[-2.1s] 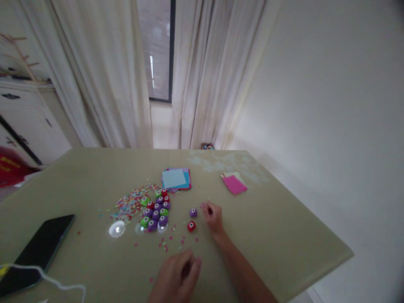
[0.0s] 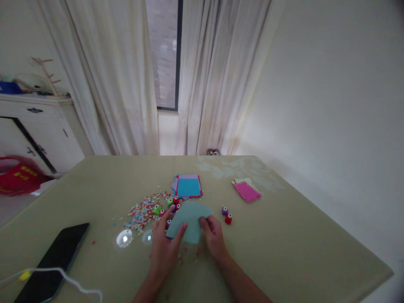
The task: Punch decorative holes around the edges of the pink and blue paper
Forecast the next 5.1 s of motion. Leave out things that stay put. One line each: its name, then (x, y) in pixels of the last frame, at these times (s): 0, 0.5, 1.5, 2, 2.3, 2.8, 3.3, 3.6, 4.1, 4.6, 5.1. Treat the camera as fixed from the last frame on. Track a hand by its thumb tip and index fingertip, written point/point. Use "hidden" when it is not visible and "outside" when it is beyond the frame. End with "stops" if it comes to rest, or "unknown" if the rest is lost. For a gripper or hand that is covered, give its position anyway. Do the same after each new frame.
light blue paper sheet: (189, 221) (159, 203) (177, 216) (187, 223) (185, 218) (182, 228) (180, 226) (182, 227) (185, 223) (187, 223) (188, 224)
purple craft punch: (176, 231) (176, 231) (205, 228) (206, 226) (204, 231) (204, 235) (203, 235) (201, 239) (202, 239) (203, 241) (204, 242)
left hand: (181, 222)/(173, 214) (157, 212)/(149, 206) unknown
right hand: (200, 211)/(193, 213) (177, 246)/(176, 227) (205, 230)/(202, 222) (206, 232)/(204, 218) (203, 239)/(203, 220) (203, 245)/(202, 228) (202, 247)/(201, 229) (201, 254)/(200, 235) (201, 244)/(200, 245) (201, 244)/(197, 247) (200, 248)/(199, 251)

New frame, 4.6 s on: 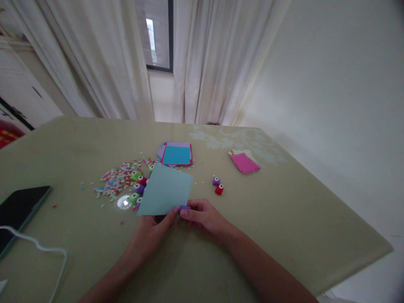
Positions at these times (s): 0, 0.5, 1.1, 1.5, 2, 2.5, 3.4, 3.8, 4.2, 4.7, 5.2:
light blue paper sheet: (165, 190) (167, 191) (165, 189) (166, 189) (165, 189) (155, 185) (120, 177) (115, 177) (119, 175) (153, 183) (155, 184)
purple craft punch: (184, 210) (186, 211) (184, 213) (184, 213) (184, 213) (186, 209) (204, 187) (208, 185) stops
green craft punch: hidden hidden hidden hidden hidden hidden (158, 190) (158, 190) (160, 197) (187, 195) (183, 200)
left hand: (178, 206)/(178, 208) (180, 207)/(179, 210) (178, 206)/(169, 226) (178, 206)/(169, 226) (179, 206)/(170, 225) (169, 200)/(160, 225) (148, 190)/(152, 198) (139, 186)/(145, 195) (135, 186)/(147, 195) (167, 197)/(169, 207) (171, 200)/(171, 214)
right hand: (180, 213)/(178, 215) (177, 218)/(179, 219) (177, 220)/(173, 217) (177, 221)/(173, 216) (175, 222)/(174, 217) (177, 224)/(180, 211) (203, 190)/(204, 186) (204, 185)/(205, 177) (160, 208)/(159, 196) (180, 198)/(187, 190) (175, 206)/(184, 197)

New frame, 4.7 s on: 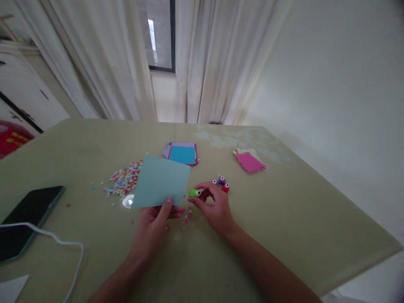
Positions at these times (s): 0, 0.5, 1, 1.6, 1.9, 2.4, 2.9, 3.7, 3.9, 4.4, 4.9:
light blue paper sheet: (162, 183) (163, 184) (164, 183) (169, 183) (172, 184) (175, 182) (177, 187) (177, 185) (179, 189) (169, 185) (141, 168)
green craft punch: (195, 194) (191, 199) (192, 198) (188, 202) (187, 203) (186, 205) (185, 207) (184, 210) (184, 211) (191, 201) (203, 187)
left hand: (175, 196)/(177, 205) (180, 199)/(180, 213) (181, 199)/(181, 212) (183, 202)/(184, 211) (183, 203)/(185, 212) (184, 202)/(180, 207) (183, 202)/(182, 209) (185, 203)/(183, 209) (184, 204)/(183, 212) (176, 196)/(174, 204) (156, 185)/(155, 189)
right hand: (188, 197)/(194, 189) (184, 205)/(192, 196) (184, 205)/(193, 196) (186, 202)/(194, 199) (185, 203)/(191, 199) (186, 199)/(184, 209) (184, 203)/(181, 207) (183, 203)/(181, 208) (182, 205)/(180, 208) (188, 203)/(188, 199) (199, 187)/(196, 180)

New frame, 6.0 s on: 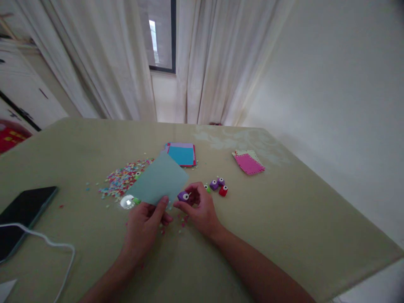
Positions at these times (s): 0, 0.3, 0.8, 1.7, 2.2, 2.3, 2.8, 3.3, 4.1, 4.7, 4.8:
light blue paper sheet: (160, 182) (158, 181) (160, 180) (160, 180) (161, 181) (161, 181) (164, 181) (169, 183) stops
purple craft punch: (184, 196) (180, 199) (179, 203) (180, 201) (180, 203) (180, 202) (178, 199) (179, 202) stops
left hand: (170, 197)/(167, 213) (170, 198)/(167, 210) (171, 199)/(169, 214) (171, 198)/(169, 212) (173, 199)/(172, 214) (172, 199)/(172, 214) (174, 200)/(172, 211) (174, 200)/(175, 208) (173, 200)/(171, 211) stops
right hand: (172, 203)/(185, 193) (170, 210)/(184, 197) (170, 214)/(184, 200) (170, 211)/(184, 200) (170, 212)/(185, 201) (170, 212)/(184, 201) (172, 207)/(184, 198) (176, 202)/(177, 208) (179, 201)/(181, 210) stops

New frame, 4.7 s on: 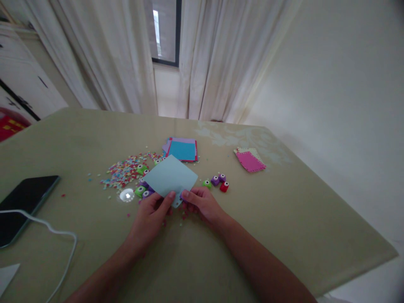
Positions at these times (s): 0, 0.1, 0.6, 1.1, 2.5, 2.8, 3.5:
light blue paper sheet: (171, 179) (171, 179) (171, 179) (170, 178) (144, 165) (117, 159) (125, 159)
purple craft punch: (183, 195) (184, 195) (183, 195) (183, 195) (187, 193) (190, 188) (205, 181)
red craft punch: hidden hidden hidden hidden hidden (163, 171) (168, 183)
left hand: (175, 193)/(173, 205) (175, 193)/(173, 205) (177, 193)/(173, 204) (177, 194)/(173, 207) (159, 184)/(159, 193) (145, 177)/(144, 183) (140, 177)/(146, 189)
right hand: (182, 192)/(183, 204) (182, 192)/(182, 204) (181, 194)/(181, 205) (180, 193)/(183, 206) (183, 199)/(183, 192) (188, 190)/(190, 189) (172, 188)/(169, 180)

